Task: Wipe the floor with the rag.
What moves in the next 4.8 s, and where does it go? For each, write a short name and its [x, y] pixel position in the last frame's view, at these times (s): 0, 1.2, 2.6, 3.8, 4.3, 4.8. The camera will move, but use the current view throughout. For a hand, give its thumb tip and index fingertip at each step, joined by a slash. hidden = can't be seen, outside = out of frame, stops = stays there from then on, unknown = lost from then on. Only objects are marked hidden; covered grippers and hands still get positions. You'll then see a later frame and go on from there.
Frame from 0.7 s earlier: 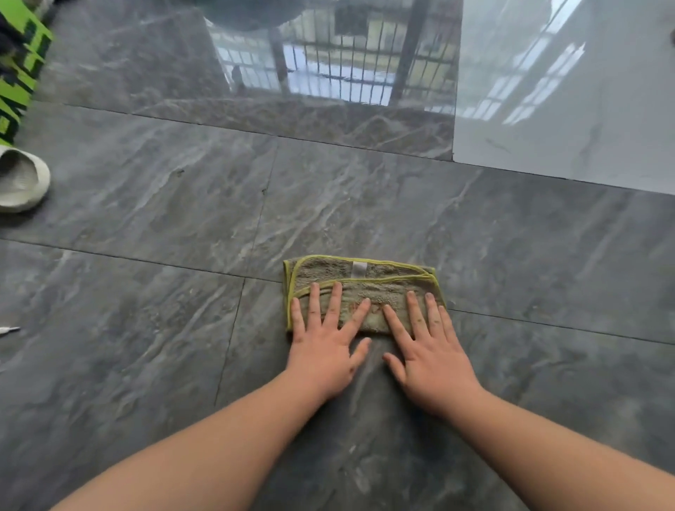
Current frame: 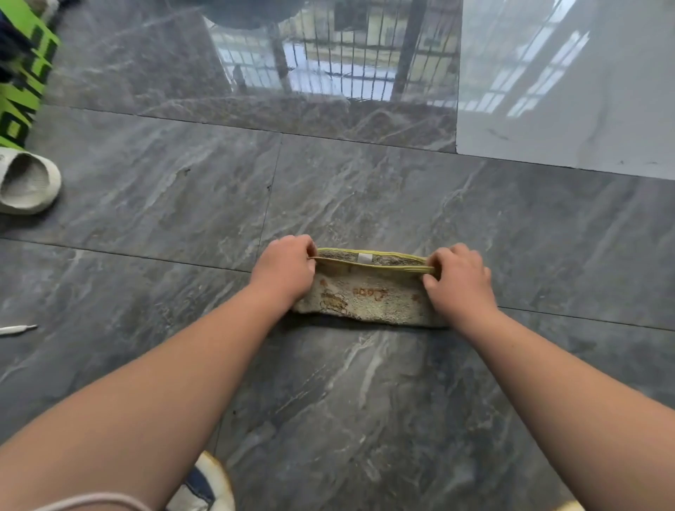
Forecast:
olive rag with yellow trim: [369, 290] [307, 280] hidden hidden hidden hidden
left hand: [309, 257]/[313, 256] [274, 278]/[292, 274] unknown
right hand: [426, 274]/[429, 268] [313, 272]/[322, 253] unknown

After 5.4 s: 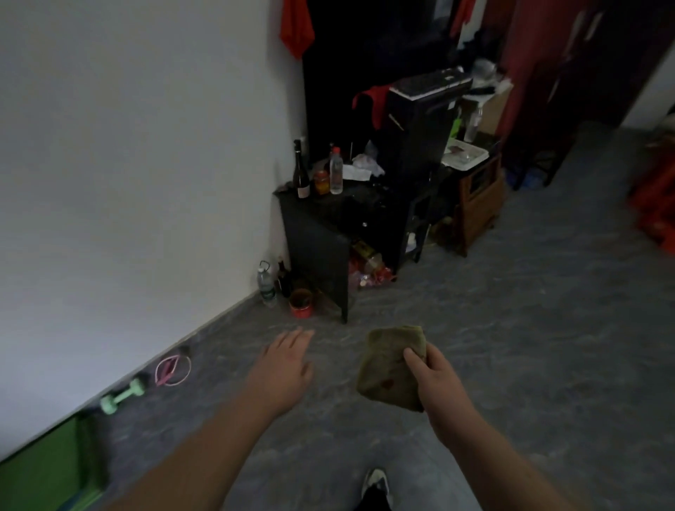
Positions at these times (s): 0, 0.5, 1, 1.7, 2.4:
olive rag with yellow trim: [391, 367] [358, 228] [343, 207] [346, 214] [346, 216]
left hand: [312, 360]/[311, 325] [330, 239]/[326, 225] [323, 214]/[320, 206] [343, 225]/[334, 213] [349, 222]/[337, 215]
right hand: [405, 350]/[400, 342] [363, 218]/[360, 217] [344, 201]/[344, 203] [353, 209]/[348, 204] [355, 218]/[346, 209]

